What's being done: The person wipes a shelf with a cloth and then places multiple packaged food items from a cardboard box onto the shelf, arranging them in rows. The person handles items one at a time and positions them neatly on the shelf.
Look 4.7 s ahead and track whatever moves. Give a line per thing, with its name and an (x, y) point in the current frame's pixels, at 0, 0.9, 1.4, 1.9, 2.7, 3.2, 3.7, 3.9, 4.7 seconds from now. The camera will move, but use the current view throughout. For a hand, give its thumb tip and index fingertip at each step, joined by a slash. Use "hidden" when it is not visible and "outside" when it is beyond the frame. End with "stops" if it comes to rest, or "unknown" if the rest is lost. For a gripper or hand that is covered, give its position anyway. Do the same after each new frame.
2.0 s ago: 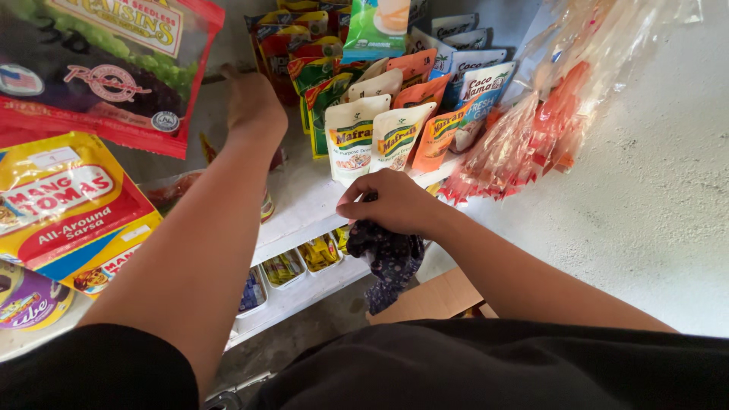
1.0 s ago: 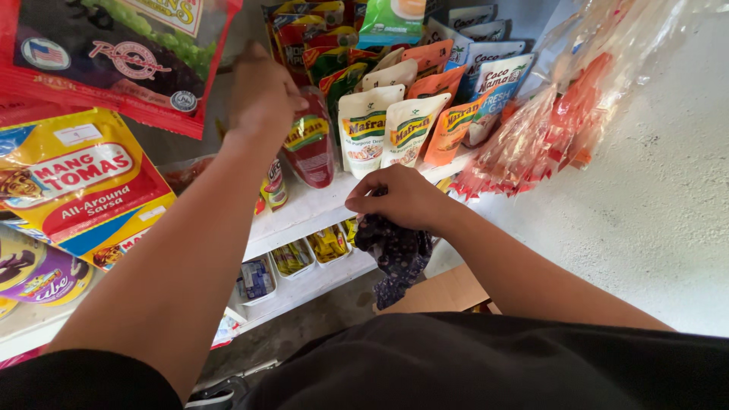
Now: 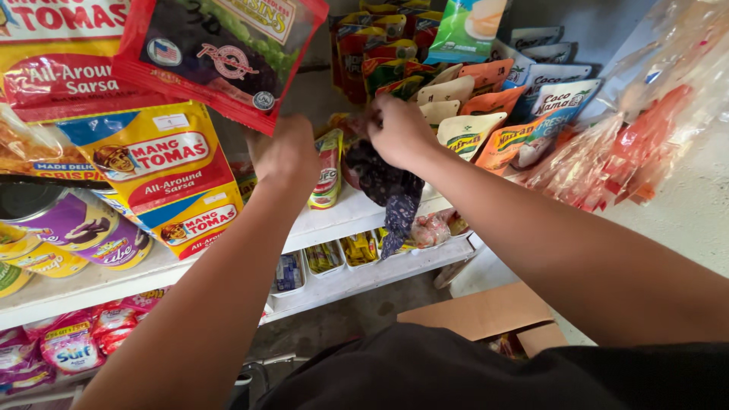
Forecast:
dark floral cloth: (390, 191) (397, 186) (411, 234) (424, 221) (428, 199) (430, 205) (456, 258) (482, 303) outside
red Mafran ketchup pouch: (351, 148) (370, 142) (370, 142) (370, 142) (340, 147) (335, 143) (311, 135) stops
yellow UFC ketchup pouch: (326, 171) (326, 171) (326, 198) (384, 211) (380, 173) (386, 174) (382, 161) stops
yellow and red Papa ketchup pouch: hidden hidden hidden (358, 203) (360, 173) (364, 157) (352, 151) stops
open cardboard box: (490, 328) (490, 328) (490, 328) (490, 328) (490, 328) (490, 328) (490, 328) (490, 328) (537, 391)
left hand: (309, 149)/(297, 135) (314, 142)/(307, 129) (327, 169)/(311, 159) (373, 156)/(368, 148) (319, 121)/(322, 117) (311, 136)/(312, 87) (415, 206)/(426, 185) (450, 284)/(462, 258) (437, 406)/(442, 404)
right hand: (366, 124)/(371, 114) (369, 120)/(370, 102) (371, 187)/(368, 167) (390, 178)/(397, 154) (396, 145)/(398, 128) (401, 152)/(398, 120) (463, 208)/(452, 200) (506, 286)/(495, 245) (585, 402)/(587, 393)

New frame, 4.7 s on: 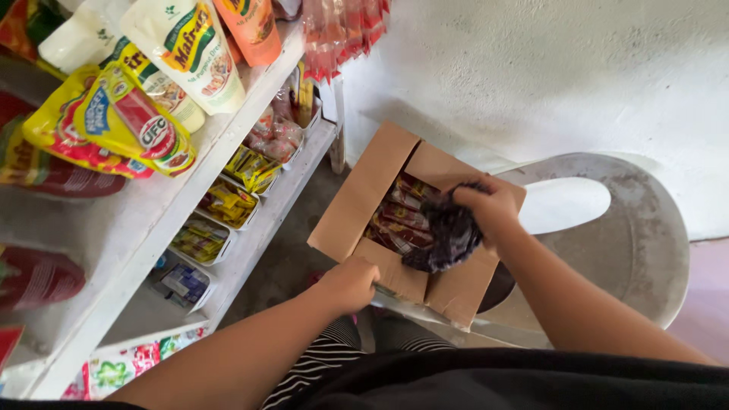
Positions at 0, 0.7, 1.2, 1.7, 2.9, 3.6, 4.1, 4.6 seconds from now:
dark floral cloth: (451, 231) (442, 276) (426, 274) (412, 271) (434, 275) (396, 255) (330, 294) (360, 248)
red Mafran ketchup pouch: hidden hidden hidden hidden (376, 228) (388, 278) (303, 235) (313, 204)
open cardboard box: (412, 222) (411, 237) (404, 237) (392, 236) (393, 257) stops
left hand: (369, 290)/(373, 284) (386, 306)/(376, 300) (350, 281)/(338, 281) (340, 266)/(305, 256) (364, 214)/(369, 219) (344, 180)/(384, 169) (294, 185)/(351, 158) (206, 149)/(259, 138)
right hand: (456, 195)/(456, 186) (411, 261)/(416, 227) (388, 260)/(403, 212) (390, 241)/(414, 217) (394, 248)/(397, 234) (354, 212)/(341, 177) (310, 239)/(279, 195) (293, 177)/(291, 159)

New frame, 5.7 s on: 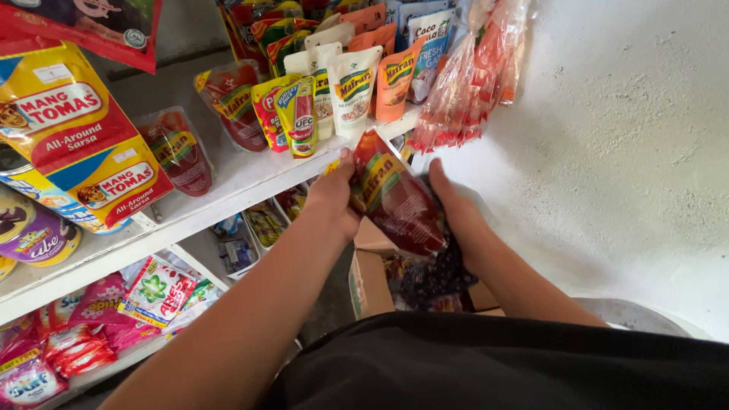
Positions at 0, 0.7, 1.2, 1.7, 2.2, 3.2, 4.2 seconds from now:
dark floral cloth: (439, 271) (397, 261) (410, 266) (409, 217) (395, 208) stops
red Mafran ketchup pouch: (394, 196) (378, 153) (390, 138) (289, 63) (204, 12) (223, 68) (248, 73)
left hand: (343, 146)/(356, 153) (363, 73)/(387, 86) (379, 56)/(378, 86) (245, 54)/(256, 55) (190, 24)/(197, 16) (201, 62)/(200, 49) (244, 76)/(236, 67)
right hand: (435, 166)/(404, 194) (401, 160)/(390, 149) (389, 182)/(384, 191) (390, 146)/(372, 175) (371, 158)/(367, 183) stops

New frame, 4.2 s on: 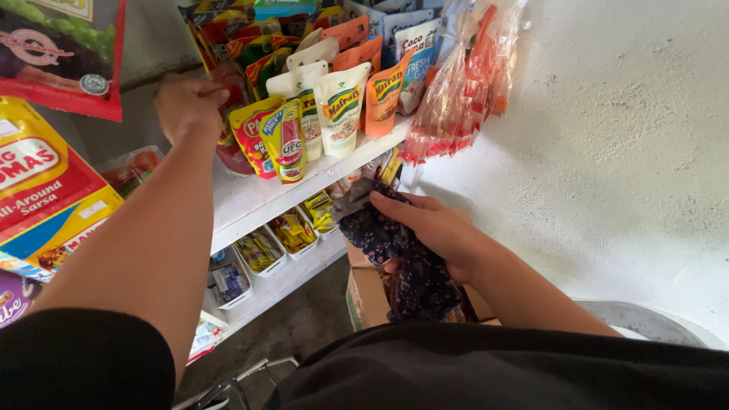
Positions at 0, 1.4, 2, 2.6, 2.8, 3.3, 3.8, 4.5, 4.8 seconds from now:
dark floral cloth: (401, 248) (387, 253) (385, 242) (373, 221) (375, 217) (377, 204) (376, 204) (409, 238) (424, 244)
red Mafran ketchup pouch: (134, 169) (181, 157) (186, 144) (172, 131) (161, 118) (158, 81) (201, 76) (193, 69) (193, 69)
red Mafran ketchup pouch: (228, 89) (206, 86) stops
left hand: (224, 96)/(214, 87) (139, 96)/(112, 79) (158, 141)/(135, 125) (198, 152)/(153, 156) (178, 141)/(147, 147) (134, 95)/(150, 92) (189, 97)/(195, 115) (175, 130)/(171, 139) (403, 216)/(401, 220)
right hand: (376, 198)/(371, 218) (357, 203)/(349, 228) (355, 193)/(347, 212) (345, 179)/(339, 200) (349, 173)/(341, 190) (353, 162)/(347, 182) (354, 161)/(348, 180) (406, 189)/(389, 204) (434, 208)/(415, 208)

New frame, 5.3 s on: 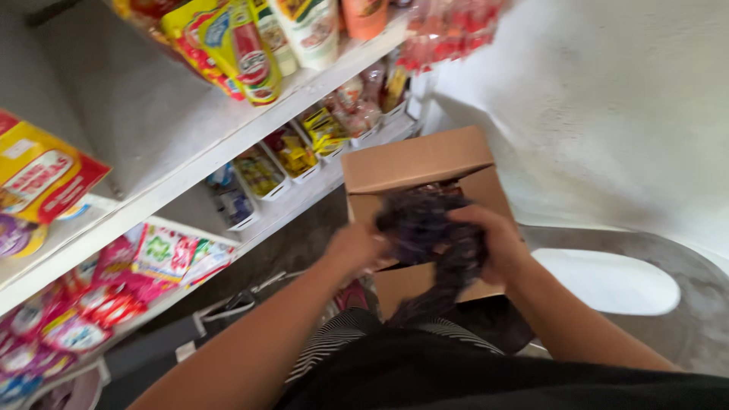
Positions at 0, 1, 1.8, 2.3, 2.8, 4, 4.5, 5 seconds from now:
dark floral cloth: (431, 237) (451, 249) (489, 187) (405, 180) (426, 165) (408, 139) (393, 174) (563, 196)
pair of red Mafran ketchup pouches: hidden (411, 227) (398, 167) (384, 212) (392, 165) (358, 176) (315, 180) (405, 124)
left hand: (393, 239)/(382, 244) (405, 249)/(405, 248) (399, 139)/(424, 144) (361, 151)/(375, 94) (360, 96)/(361, 60) (358, 116)/(384, 117) (245, 81)/(346, 63) (329, 40)/(370, 32)
right hand: (455, 210)/(440, 213) (423, 221)/(433, 203) (525, 43)/(476, 72) (364, 66)/outside (377, 63)/outside (378, 36)/(346, 59) (366, 79)/(339, 92) (345, 124)/(314, 90)

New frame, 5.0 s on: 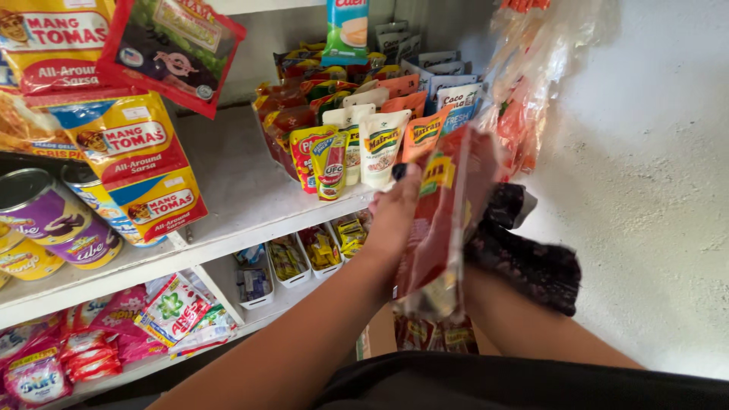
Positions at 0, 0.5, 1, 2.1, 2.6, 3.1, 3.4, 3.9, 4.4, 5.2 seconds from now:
dark floral cloth: (518, 251) (453, 219) (466, 213) (419, 196) (503, 238) (478, 284) (463, 309) (451, 297) (459, 313) (450, 311)
pair of red Mafran ketchup pouches: (439, 216) (387, 174) (405, 188) (392, 237) (418, 246) (404, 230) (391, 229) (380, 230) (412, 285) (388, 235)
left hand: (413, 167)/(427, 170) (354, 157)/(355, 160) (389, 145)/(381, 153) (412, 184)/(431, 193) (421, 200)/(444, 208) (390, 186)/(417, 183) (361, 197)/(359, 186) (368, 203)/(366, 193) (408, 201)/(420, 201) (356, 196)/(358, 210)
right hand: (421, 198)/(404, 184) (409, 216)/(404, 193) (433, 197)/(430, 198) (428, 200)/(416, 176) (470, 169)/(451, 166) (449, 233)/(432, 226) (441, 247)/(425, 240) (407, 227)/(407, 201) (385, 202)/(407, 203) (416, 217)/(401, 246)

